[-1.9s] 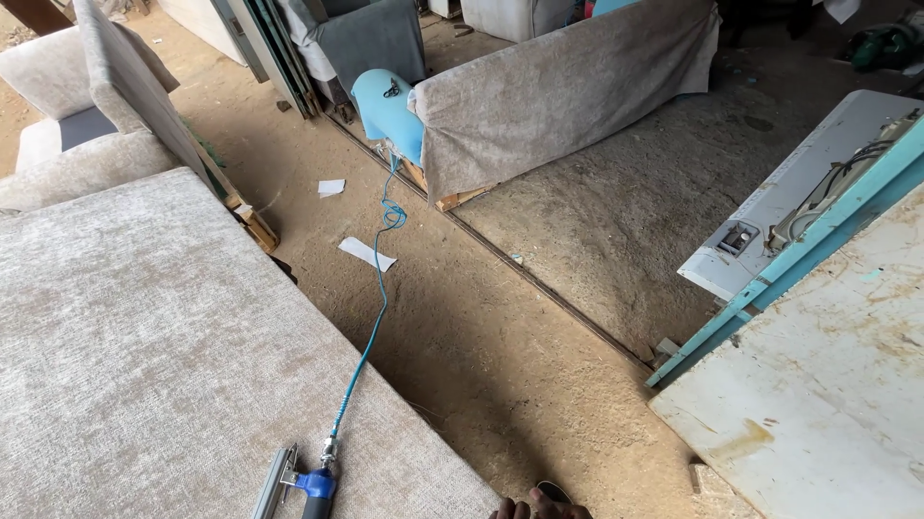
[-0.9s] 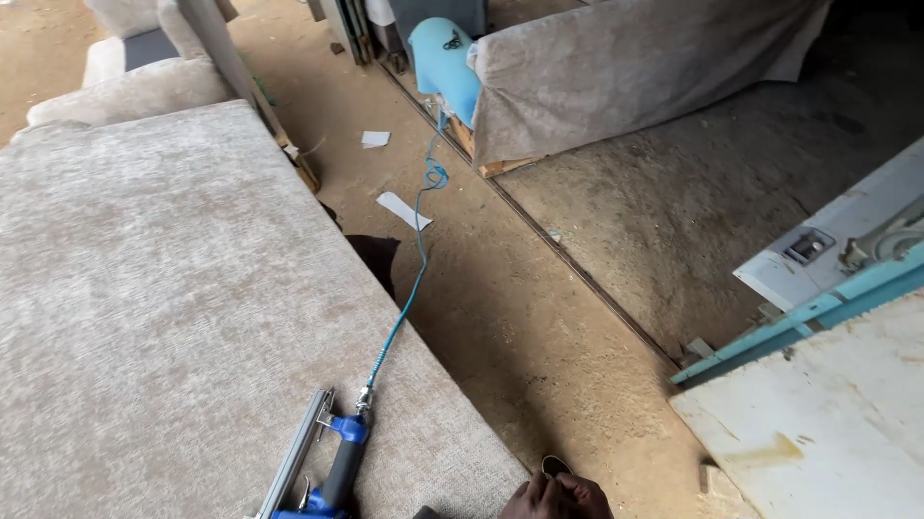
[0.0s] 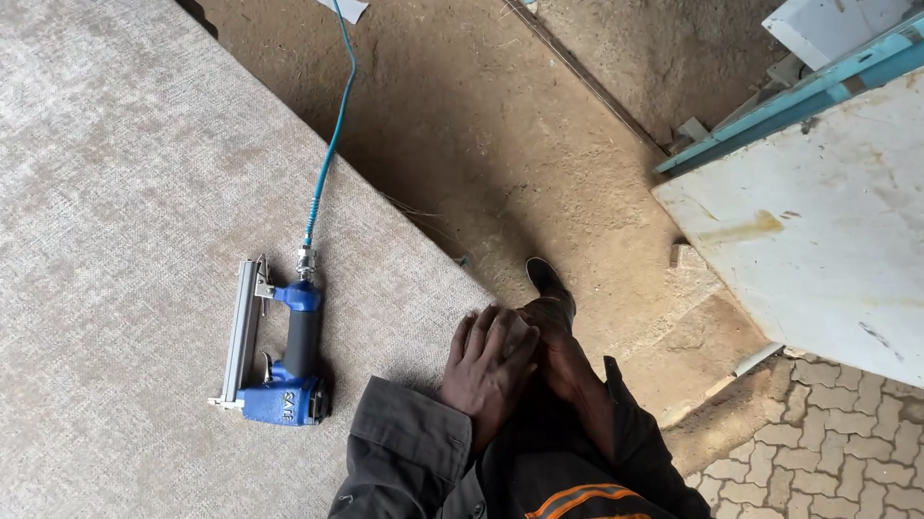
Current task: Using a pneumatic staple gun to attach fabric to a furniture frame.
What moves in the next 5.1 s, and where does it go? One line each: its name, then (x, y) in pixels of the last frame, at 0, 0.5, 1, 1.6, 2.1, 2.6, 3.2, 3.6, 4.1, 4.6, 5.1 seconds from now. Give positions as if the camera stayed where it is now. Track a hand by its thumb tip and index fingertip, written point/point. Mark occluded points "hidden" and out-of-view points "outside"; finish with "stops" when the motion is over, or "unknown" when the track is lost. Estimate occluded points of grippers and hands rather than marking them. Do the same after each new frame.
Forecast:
blue pneumatic staple gun: (282, 363) (282, 363) (282, 363) (443, 205) (577, 271) (573, 287) (567, 285) (562, 291) (579, 293) stops
left hand: (532, 364)/(535, 328) (529, 356)/(536, 326) (473, 312)/(484, 306) (521, 331)/(511, 324) (522, 348)/(528, 321) (537, 366)/(545, 334) (539, 367)/(551, 338) (532, 359)/(524, 333) (540, 356)/(526, 327) (539, 363)/(527, 328) (542, 364)/(529, 326)
right hand: (529, 317)/(528, 310) (524, 323)/(525, 320) (327, 350)/(287, 365) (458, 221)/(435, 204) (591, 285)/(576, 247) (574, 298)/(567, 296) (561, 305)/(559, 294) (569, 313)/(534, 288) (585, 307)/(553, 293) (593, 307)/(567, 305) (582, 314)/(565, 309)

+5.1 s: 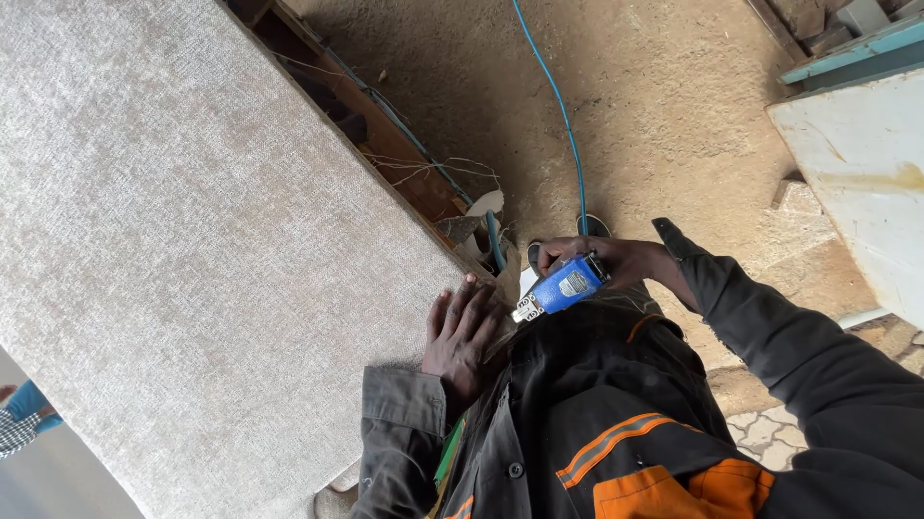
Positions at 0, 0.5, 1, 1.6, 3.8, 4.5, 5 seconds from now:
blue pneumatic staple gun: (563, 287) (561, 282) (565, 291) (586, 253) hidden (580, 477) (534, 388)
left hand: (514, 346)/(508, 306) (514, 345)/(506, 305) (507, 351)/(488, 285) (528, 327)/(524, 325) unknown
right hand: (558, 305)/(546, 295) (557, 314)/(541, 294) (562, 319)/(537, 294) (596, 264)/(579, 248) unknown

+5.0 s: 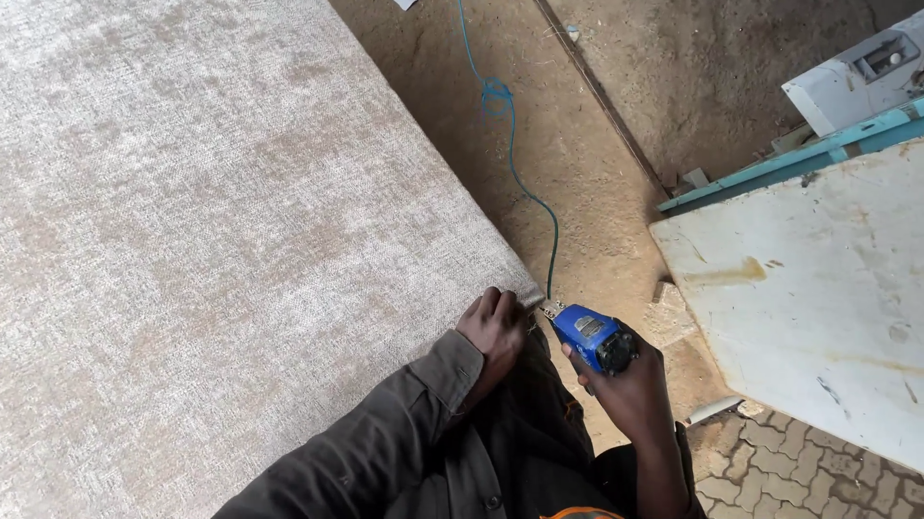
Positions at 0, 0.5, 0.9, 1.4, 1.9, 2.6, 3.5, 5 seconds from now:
blue pneumatic staple gun: (592, 337) (595, 329) (606, 325) (594, 323) (593, 315) (594, 307) (602, 308) (600, 318)
left hand: (516, 317)/(514, 315) (519, 308)/(520, 303) (543, 317)/(533, 312) (525, 316)/(524, 317) (525, 315)/(518, 321) (510, 312)/(506, 306) (526, 329)/(536, 307) (528, 330)/(537, 309)
right hand: (563, 349)/(587, 344) (567, 340)/(590, 327) (575, 336)/(599, 330) (567, 337)/(588, 326) (569, 331)/(594, 320) (571, 327)/(593, 337) (575, 321)/(598, 363) (570, 332)/(582, 363)

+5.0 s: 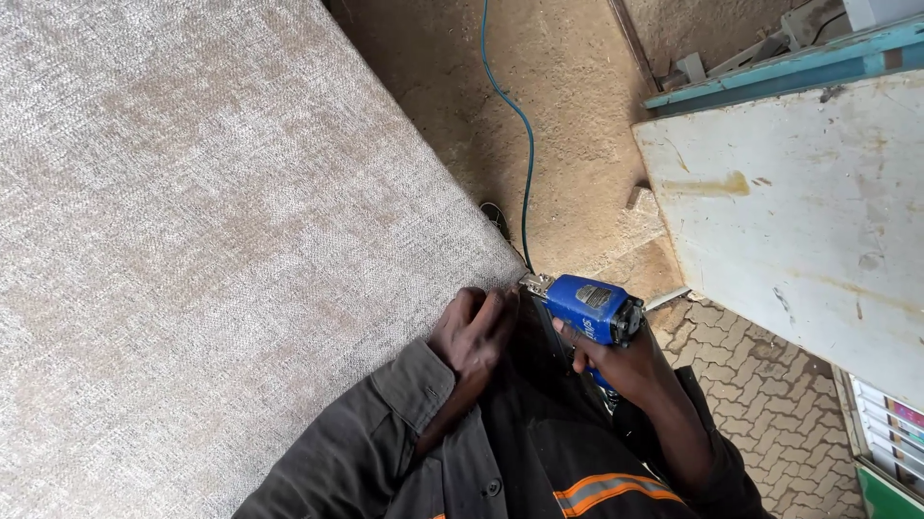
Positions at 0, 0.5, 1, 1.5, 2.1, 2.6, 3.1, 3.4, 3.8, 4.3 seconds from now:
blue pneumatic staple gun: (589, 307) (589, 306) (620, 303) (581, 326) (589, 325) (604, 326) (609, 346) (638, 331) (647, 330) (607, 336)
left hand: (508, 322)/(518, 298) (509, 317)/(517, 295) (506, 319)/(513, 297) (478, 319)/(481, 316) (476, 332)/(476, 318) (471, 334)/(467, 310) (487, 322)/(470, 331) (489, 336)/(479, 337) (480, 323)/(475, 323) (479, 333)/(476, 335)
right hand: (555, 326)/(566, 356) (555, 321)/(574, 371) (592, 319)/(587, 308) (551, 347)/(556, 353) (556, 350)/(563, 359) (571, 343)/(576, 356) (569, 358)/(574, 370) (604, 343)/(606, 355) (616, 344)/(617, 355) (581, 365)/(593, 356)

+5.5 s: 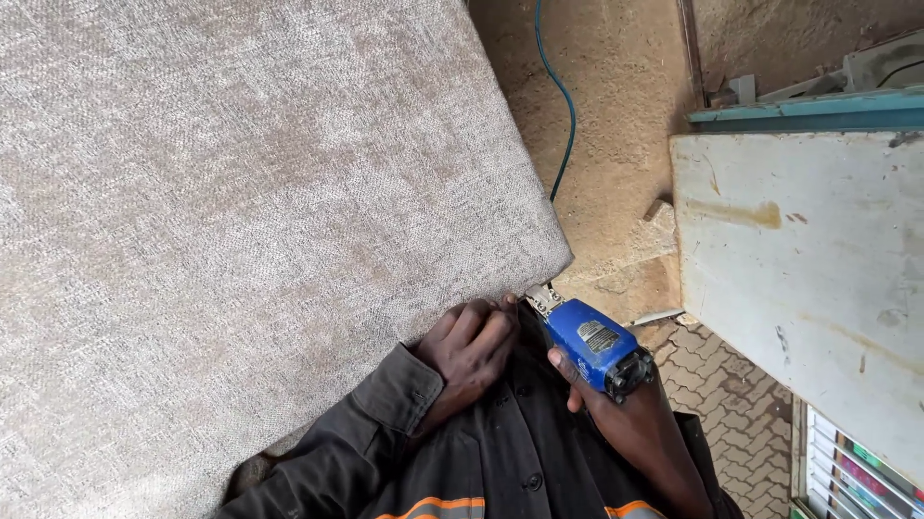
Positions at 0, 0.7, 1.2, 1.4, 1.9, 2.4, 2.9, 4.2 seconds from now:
blue pneumatic staple gun: (592, 346) (594, 345) (596, 338) (594, 340) (656, 345) (608, 331) (611, 321) (686, 370)
left hand: (507, 325)/(518, 311) (505, 326)/(515, 302) (503, 325)/(512, 304) (502, 321)/(510, 299) (505, 323)/(512, 304) (507, 321)/(513, 307) (508, 323)/(515, 299) (484, 360)/(492, 309)
right hand: (553, 354)/(564, 385) (553, 354)/(576, 387) (554, 350)/(583, 409) (553, 351)/(579, 409) (606, 349)/(612, 365) (569, 344)/(588, 341) (569, 328)/(589, 385) (656, 378)/(645, 379)

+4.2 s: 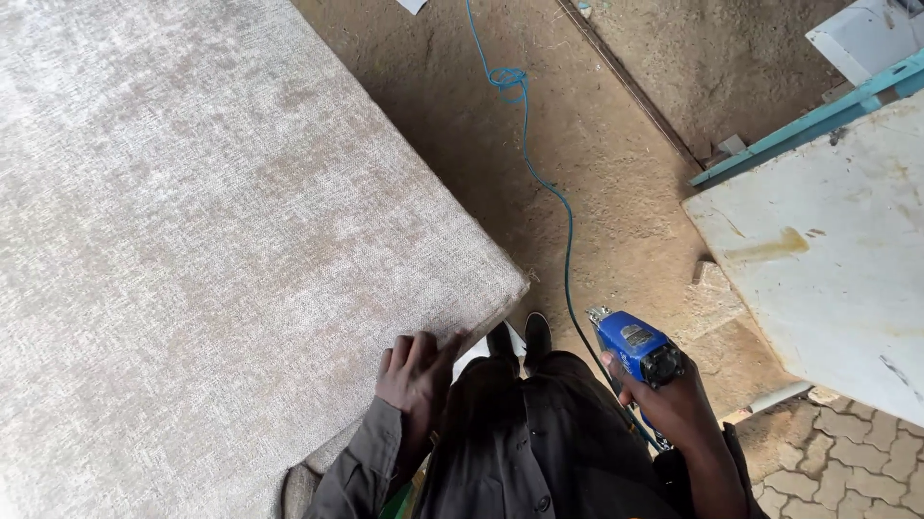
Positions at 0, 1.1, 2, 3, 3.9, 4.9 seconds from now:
blue pneumatic staple gun: (635, 347) (512, 402) (537, 455) (559, 488) (527, 474) (444, 421)
left hand: (465, 373)/(460, 327) (382, 378)/(388, 377) (376, 376)/(384, 373) (376, 382)/(378, 377) (381, 384)/(382, 398) (388, 435)/(398, 414)
right hand: (606, 357)/(610, 369) (482, 417)/(507, 405) (502, 461)/(520, 455) (524, 488)/(531, 508) (489, 481)/(510, 472) (416, 434)/(437, 452)

